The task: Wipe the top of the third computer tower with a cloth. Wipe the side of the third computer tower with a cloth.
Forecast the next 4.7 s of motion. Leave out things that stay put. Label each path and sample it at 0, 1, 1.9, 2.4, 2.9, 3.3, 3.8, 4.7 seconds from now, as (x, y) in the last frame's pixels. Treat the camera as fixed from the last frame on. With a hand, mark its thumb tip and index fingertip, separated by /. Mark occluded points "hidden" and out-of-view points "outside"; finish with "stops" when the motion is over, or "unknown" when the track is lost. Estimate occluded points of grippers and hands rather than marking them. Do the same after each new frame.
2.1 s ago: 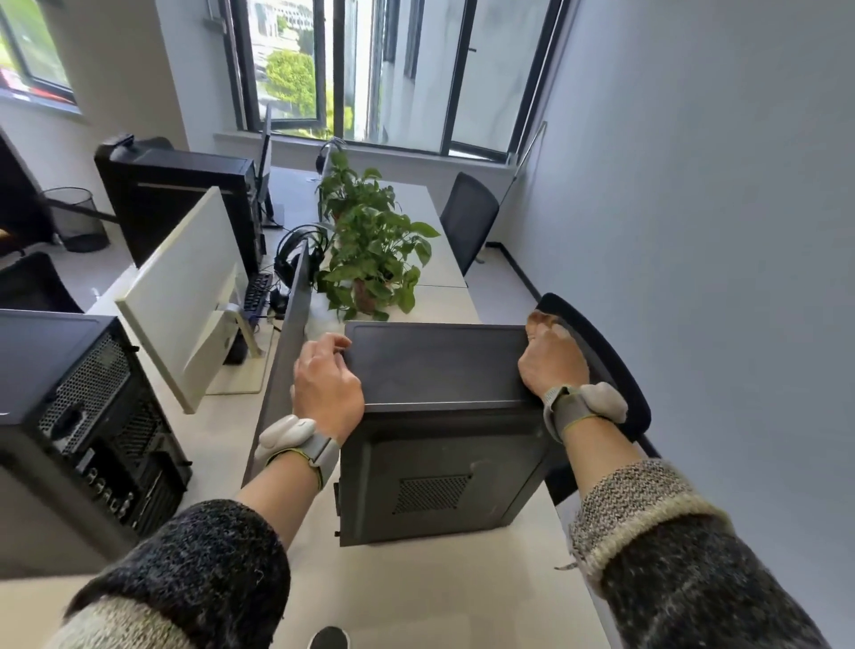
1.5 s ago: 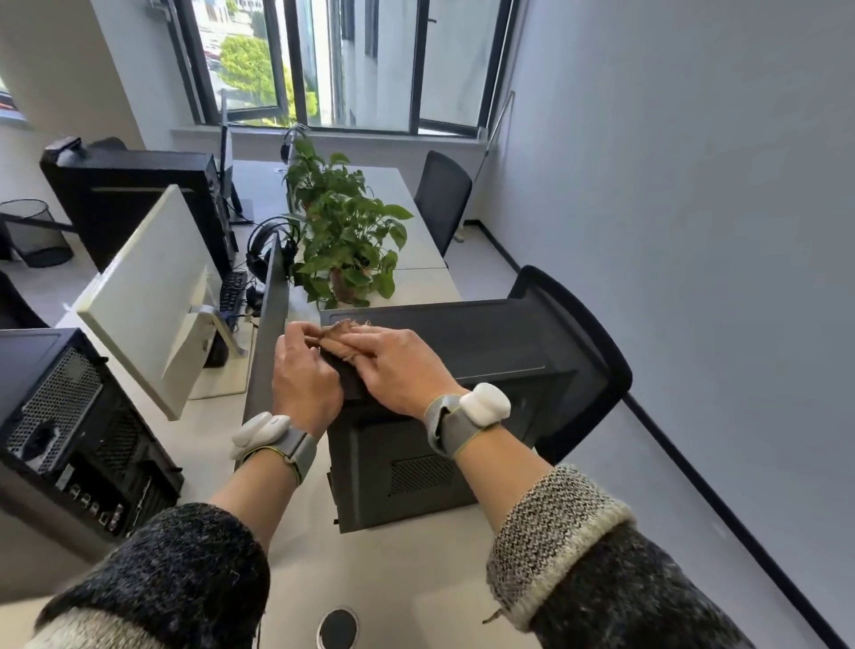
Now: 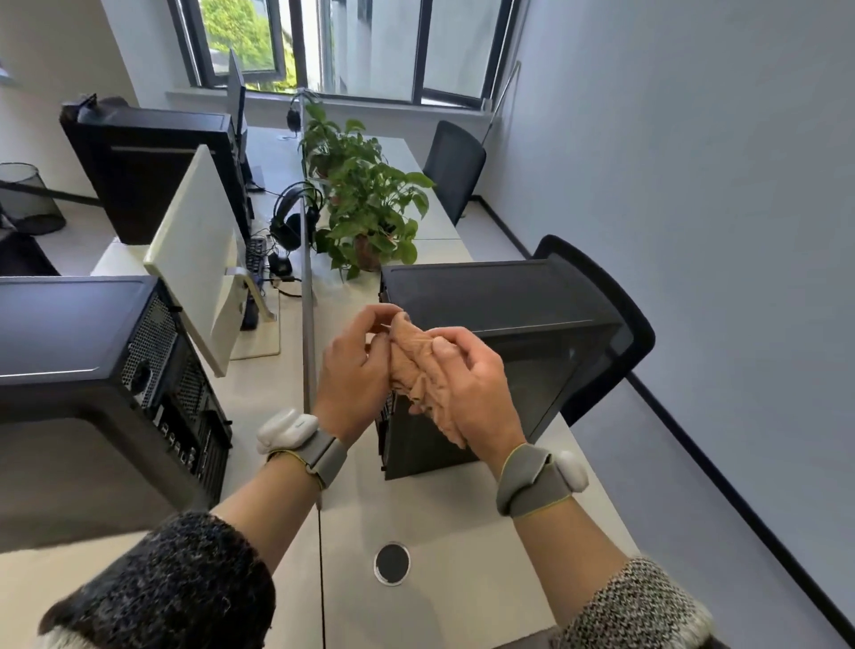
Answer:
orange cleaning cloth: (419, 375) (559, 453) (565, 395) (613, 368) (599, 366) (591, 373) (595, 369) (582, 368)
left hand: (382, 328)/(401, 313) (575, 438)/(559, 428) (562, 397)/(557, 407) (604, 366)/(594, 372) (574, 291)/(562, 296) (563, 295)/(554, 301) stops
right hand: (437, 339)/(423, 340) (574, 426)/(578, 409) (566, 421)/(560, 396) (611, 375)/(605, 376) (600, 364)/(599, 368) (596, 366)/(590, 375) (598, 352)/(594, 368) (590, 348)/(585, 365)

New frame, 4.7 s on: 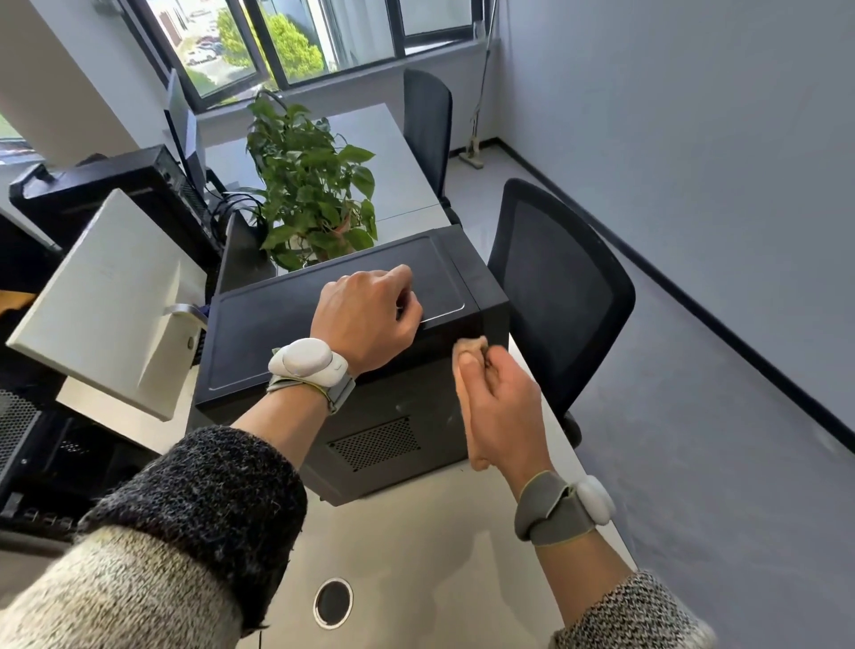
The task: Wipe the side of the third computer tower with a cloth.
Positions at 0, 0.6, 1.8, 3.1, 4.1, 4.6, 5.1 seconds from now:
orange cleaning cloth: (462, 381) (464, 382) (389, 394) (379, 383) (354, 422) (317, 423) (269, 442)
left hand: (410, 294)/(396, 306) (407, 288)/(392, 301) (178, 305)/(191, 326) (211, 312)/(216, 329) stops
right hand: (469, 352)/(469, 375) (465, 357)/(469, 374) (400, 357)/(398, 379) (383, 346)/(388, 376) (352, 376)/(359, 403) (314, 373)/(326, 407) (261, 402)/(270, 423)

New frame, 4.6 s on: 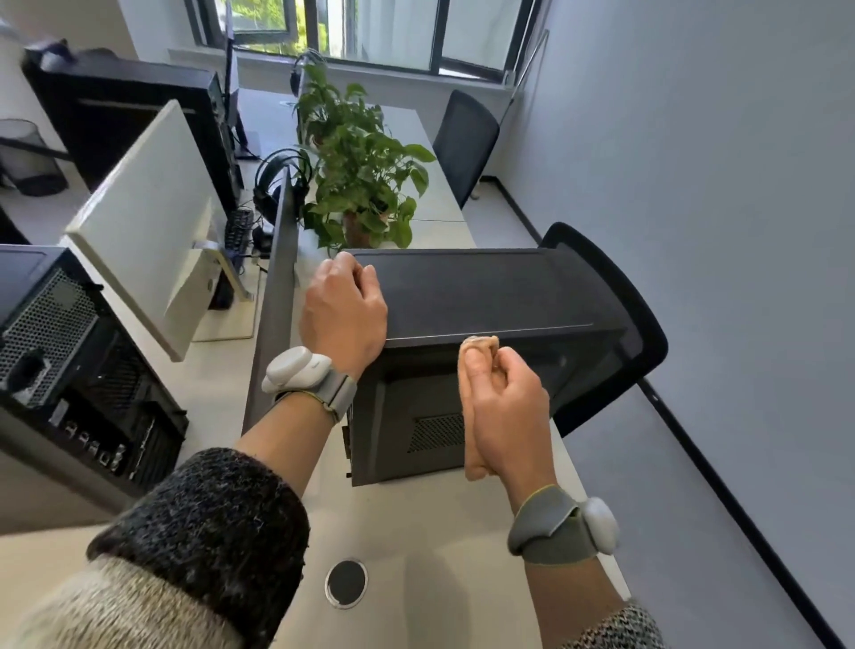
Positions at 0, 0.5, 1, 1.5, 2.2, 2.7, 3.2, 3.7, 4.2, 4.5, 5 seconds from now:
orange cleaning cloth: (468, 395) (423, 402) (367, 401) (489, 383) (557, 378) (446, 387) (501, 411) (494, 400) (487, 388) (515, 403) (461, 392)
right hand: (478, 348)/(476, 381) (424, 363)/(425, 385) (369, 399)/(389, 405) (496, 370)/(497, 377) (569, 355)/(574, 365) (440, 389)/(445, 397) (520, 383)/(522, 389) (352, 403)/(366, 402) (488, 394)/(494, 395) (533, 385)/(536, 395) (460, 398)/(466, 402)

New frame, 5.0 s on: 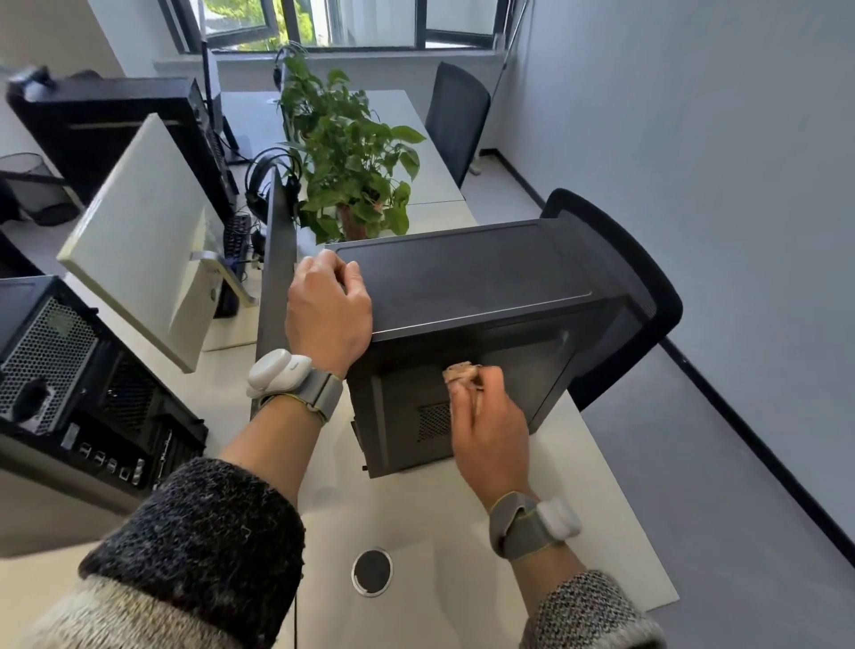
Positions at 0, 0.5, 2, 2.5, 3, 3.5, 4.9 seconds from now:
orange cleaning cloth: (460, 379) (577, 362) (575, 415) (566, 405) (566, 393) (561, 393) (545, 420)
left hand: (346, 258)/(344, 278) (353, 259)/(348, 278) (421, 244)/(405, 260) (418, 247)/(403, 265) (411, 250)/(401, 268) stops
right hand: (459, 385)/(466, 388) (598, 342)/(597, 348) (588, 372)/(579, 384) (579, 361)/(569, 383) (576, 347)/(567, 374) (570, 350)/(561, 365) (550, 374)/(543, 386)

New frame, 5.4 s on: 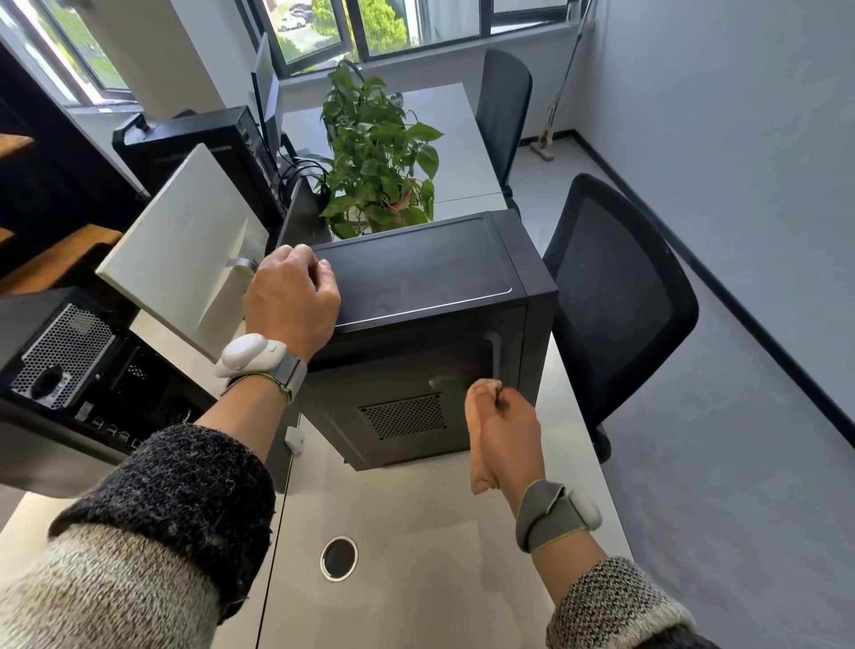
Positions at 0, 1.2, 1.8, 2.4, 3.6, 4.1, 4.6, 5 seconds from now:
orange cleaning cloth: (476, 432) (461, 439) (456, 418) (450, 429) (422, 402) (417, 433) (417, 454) (401, 453)
right hand: (484, 382)/(478, 400) (465, 387)/(456, 398) (465, 365)/(448, 382) (458, 384)/(439, 399) (428, 353)/(416, 378) (419, 385)/(415, 415) (414, 405)/(407, 432) (398, 404)/(393, 432)

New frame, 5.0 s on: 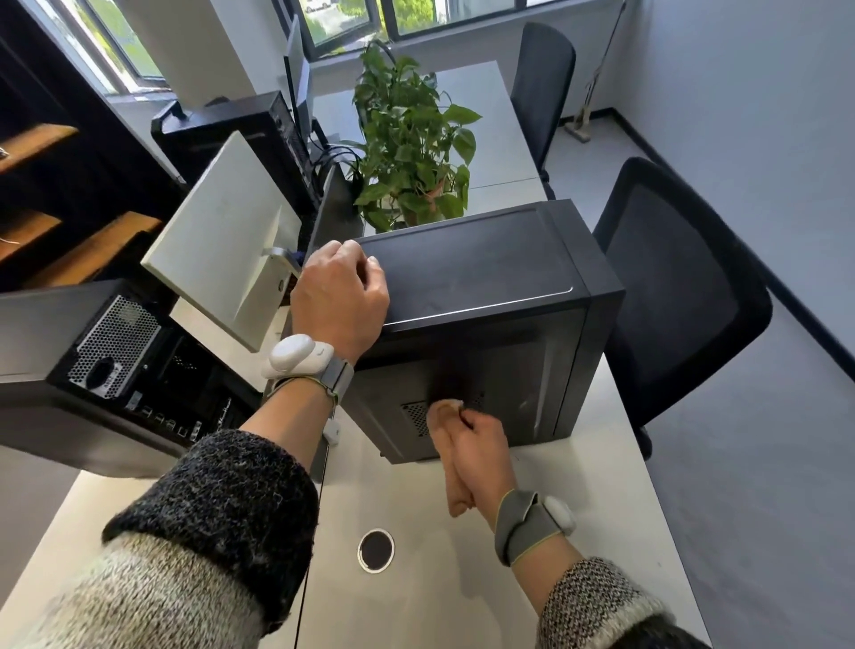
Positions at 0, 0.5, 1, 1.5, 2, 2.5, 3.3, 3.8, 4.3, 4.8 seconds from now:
orange cleaning cloth: (446, 452) (436, 458) (388, 474) (364, 449) (362, 456) (386, 462) (444, 459) (467, 458) (500, 451) (517, 446)
left hand: (367, 252)/(361, 273) (376, 257)/(369, 276) (334, 353)/(325, 373) (328, 421)/(328, 423) (340, 462)/(349, 443) (362, 480)/(369, 462) (415, 483)/(421, 470) (441, 468)/(448, 460) (460, 464)/(467, 453) (471, 467)/(478, 456)
right hand: (444, 402)/(437, 430) (439, 410)/(425, 431) (381, 400)/(375, 422) (365, 403)/(359, 429) (357, 421)/(350, 434) (390, 431)/(383, 448) (447, 432)/(444, 453) (474, 429)/(467, 448) (506, 421)/(505, 444) (524, 417)/(522, 438)

